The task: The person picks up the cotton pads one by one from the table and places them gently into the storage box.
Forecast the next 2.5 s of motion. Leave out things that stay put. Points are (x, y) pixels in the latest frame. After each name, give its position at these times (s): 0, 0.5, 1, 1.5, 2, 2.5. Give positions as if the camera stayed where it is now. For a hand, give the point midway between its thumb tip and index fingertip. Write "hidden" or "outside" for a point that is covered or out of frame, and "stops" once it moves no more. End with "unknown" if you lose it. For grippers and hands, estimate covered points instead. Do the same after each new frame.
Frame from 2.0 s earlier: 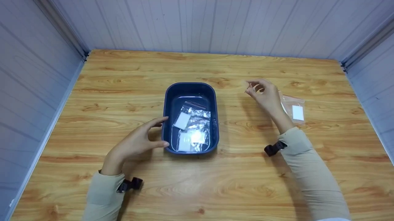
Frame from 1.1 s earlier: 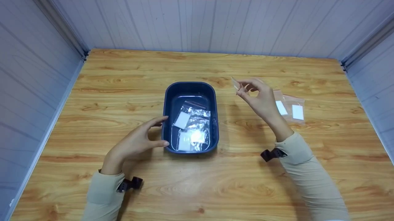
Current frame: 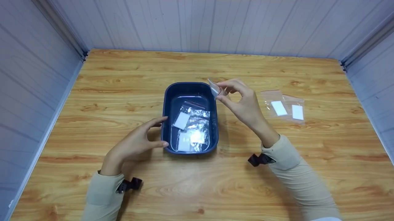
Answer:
cotton pad in clear zip bag: (215, 90) (204, 95) (197, 102) (190, 109) (188, 115) (189, 117)
right hand: (215, 90) (203, 97) (196, 104) (189, 108) (185, 115) (186, 118)

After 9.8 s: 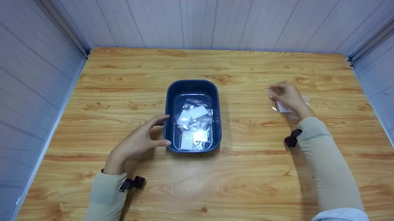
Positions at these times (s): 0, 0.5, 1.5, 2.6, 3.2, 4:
cotton pad in clear zip bag: (281, 103) (281, 102) (283, 101) (282, 100) (276, 97) (267, 99)
right hand: (268, 91) (267, 93) (272, 89) (276, 86) (275, 86) (269, 89)

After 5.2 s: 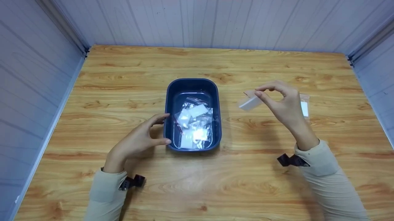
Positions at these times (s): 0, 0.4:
cotton pad in clear zip bag: (250, 101) (242, 103)
right hand: (255, 90) (246, 92)

